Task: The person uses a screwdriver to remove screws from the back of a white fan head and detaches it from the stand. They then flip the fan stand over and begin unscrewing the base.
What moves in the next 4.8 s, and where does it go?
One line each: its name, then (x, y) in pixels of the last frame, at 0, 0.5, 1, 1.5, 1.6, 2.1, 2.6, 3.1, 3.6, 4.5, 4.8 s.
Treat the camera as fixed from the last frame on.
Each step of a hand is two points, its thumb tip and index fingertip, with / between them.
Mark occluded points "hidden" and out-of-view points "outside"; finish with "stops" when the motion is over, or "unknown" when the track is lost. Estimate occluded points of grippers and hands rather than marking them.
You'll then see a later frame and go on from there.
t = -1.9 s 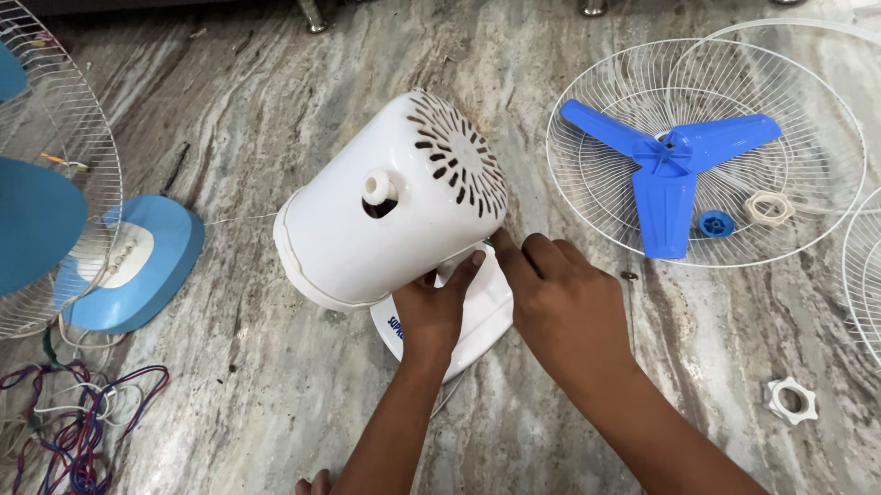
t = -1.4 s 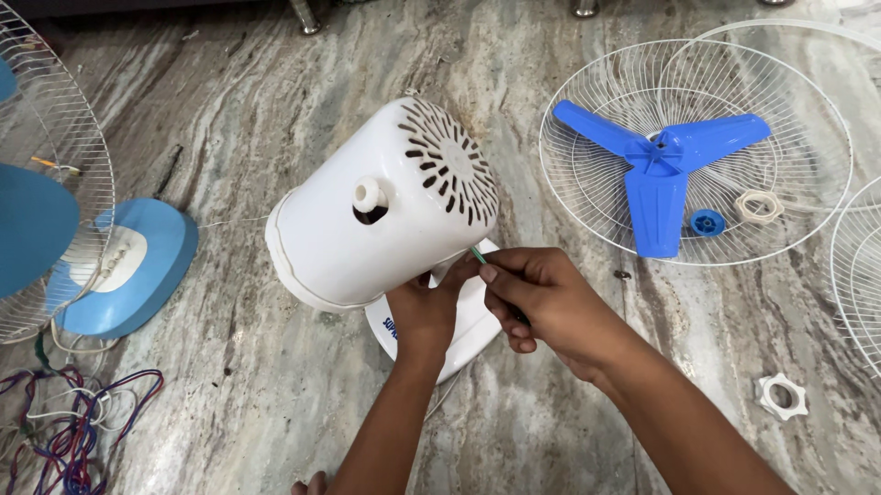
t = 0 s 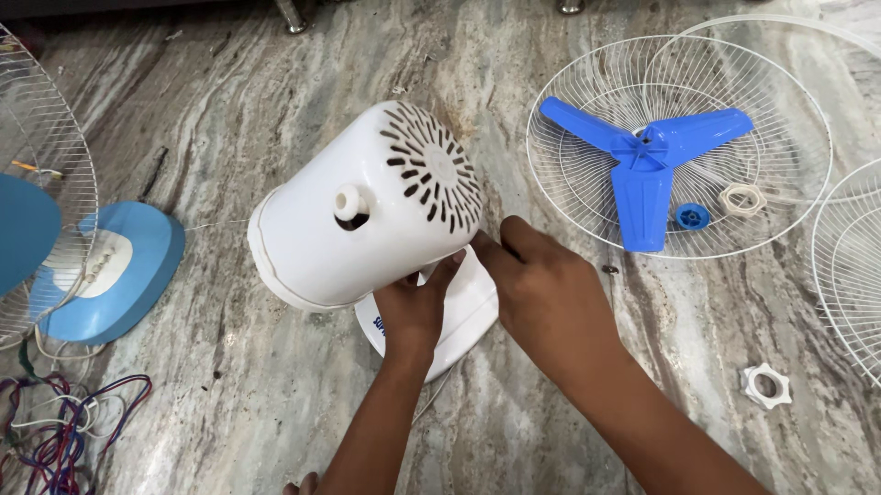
white table fan body: (368, 228) (362, 225) (361, 222) (374, 223) (374, 223) (395, 208) (391, 202) stops
green-handled screwdriver: hidden (491, 259) (493, 258) (489, 257) (496, 257) (479, 244) (482, 262) (492, 253) (489, 252) (470, 251) (468, 238)
left hand: (461, 254)/(434, 232) (455, 254)/(431, 235) (456, 250)/(433, 231) (449, 387)/(488, 331) (416, 321)/(424, 252) (427, 267)/(296, 98) (417, 257)/(291, 92) (418, 250)/(287, 97) (419, 253)/(296, 100) (415, 252)/(299, 99) (413, 256)/(299, 109)
right hand: (506, 271)/(475, 232) (476, 266)/(466, 257) (479, 253)/(472, 267) (484, 266)/(467, 265) (481, 263)/(468, 260) (487, 260)/(479, 240) (477, 270)/(474, 264) (484, 258)/(482, 260) (480, 255)/(479, 248) (478, 262)/(455, 275) (510, 281)/(487, 233)

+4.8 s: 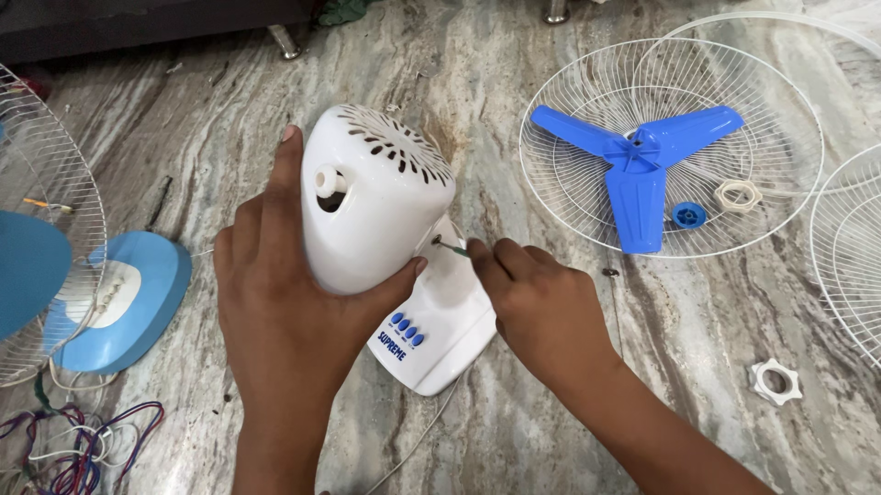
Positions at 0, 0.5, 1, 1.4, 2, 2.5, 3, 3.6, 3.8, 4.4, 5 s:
green-handled screwdriver: (461, 252) (463, 267) (487, 268) (471, 257) (466, 258) (461, 254) (474, 268) (466, 259) (458, 250) (467, 261) (468, 261)
right hand: (505, 291)/(479, 246) (468, 284)/(446, 294) (480, 283)/(478, 268) (489, 277)/(477, 254) (475, 258)/(458, 288) (492, 278)/(475, 245) (471, 284)/(464, 265) (475, 275)/(454, 268) (500, 286)/(469, 240) (474, 279)/(460, 251) (477, 268)/(458, 279)

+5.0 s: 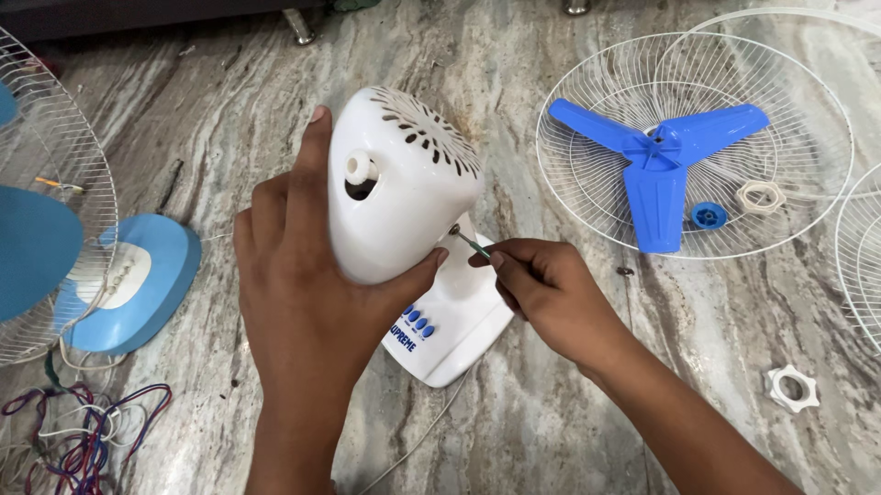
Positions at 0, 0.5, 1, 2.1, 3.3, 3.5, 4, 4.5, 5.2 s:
green-handled screwdriver: (483, 253) (472, 239) (479, 251) (501, 250) (481, 242) (505, 262) (470, 254) (518, 258) (480, 244)
right hand: (492, 260)/(472, 270) (499, 263)/(485, 242) (488, 268)/(471, 277) (513, 261)/(502, 248) (506, 269)/(494, 237) (492, 273)/(501, 283) (500, 277)/(483, 249) (510, 265)/(502, 254) (501, 263)/(496, 248)

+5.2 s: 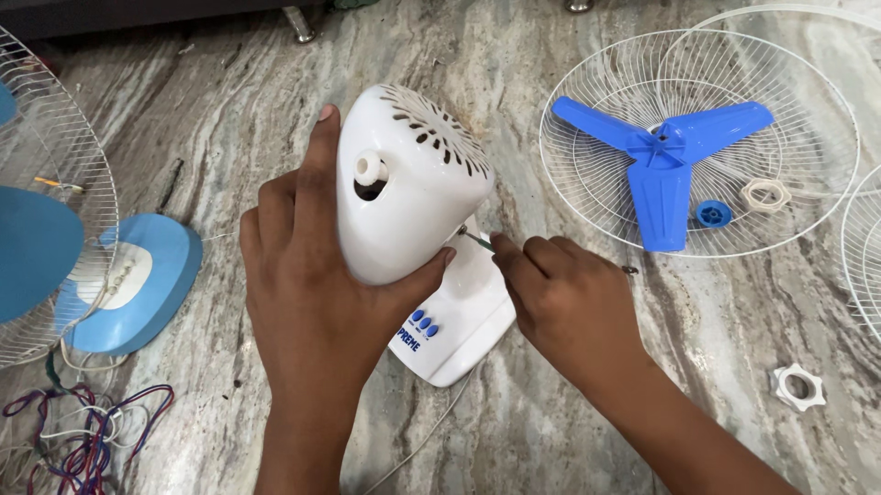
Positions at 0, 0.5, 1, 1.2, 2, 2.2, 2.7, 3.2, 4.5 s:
green-handled screwdriver: (485, 243) (496, 251) (486, 239) (509, 252) (510, 259) (493, 254) (508, 257) (490, 241) (506, 258)
right hand: (506, 262)/(501, 248) (509, 256)/(498, 261) (510, 257)/(499, 238) (506, 257)/(502, 245) (505, 270)/(500, 270) (504, 265)/(487, 280) (498, 263)/(488, 241) (510, 265)/(497, 236) (500, 262)/(495, 258)

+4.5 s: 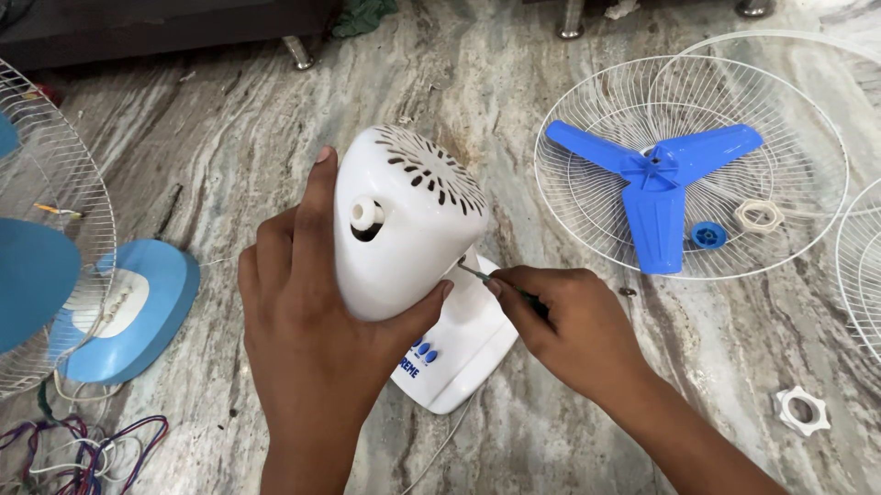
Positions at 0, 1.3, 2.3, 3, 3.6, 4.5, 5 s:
green-handled screwdriver: (504, 287) (495, 285) (496, 288) (493, 278) (503, 286) (490, 283) (481, 268)
right hand: (498, 291)/(493, 287) (487, 292)/(474, 273) (484, 297)/(469, 272) (509, 289)/(484, 283) (488, 293)/(478, 292) (504, 285)/(479, 302) (522, 294)/(494, 264)

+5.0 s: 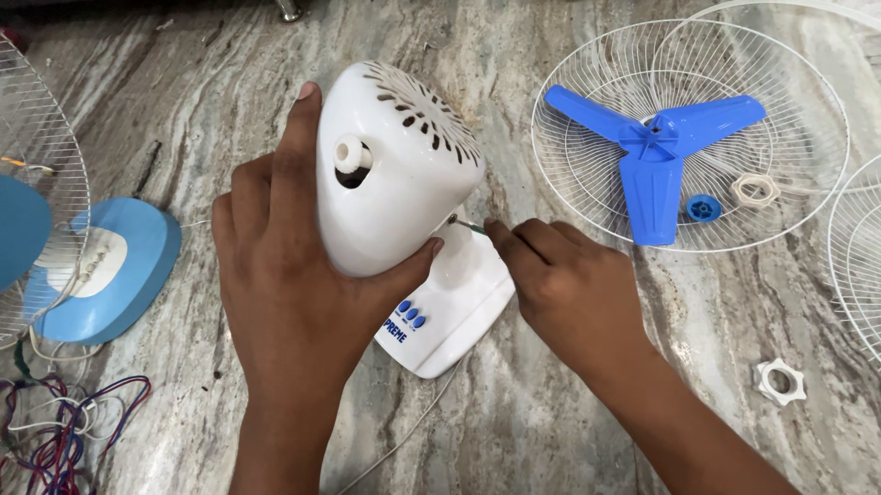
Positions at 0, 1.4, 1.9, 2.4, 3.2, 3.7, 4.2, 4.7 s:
green-handled screwdriver: (478, 228) (483, 244) (510, 248) (478, 232) (493, 252) (497, 249) (481, 230) (503, 256)
right hand: (520, 256)/(493, 224) (496, 257)/(471, 268) (498, 252)/(487, 240) (505, 259)/(488, 229) (488, 268)/(466, 257) (506, 242)/(478, 259) (529, 273)/(498, 227) (498, 243)/(469, 264)

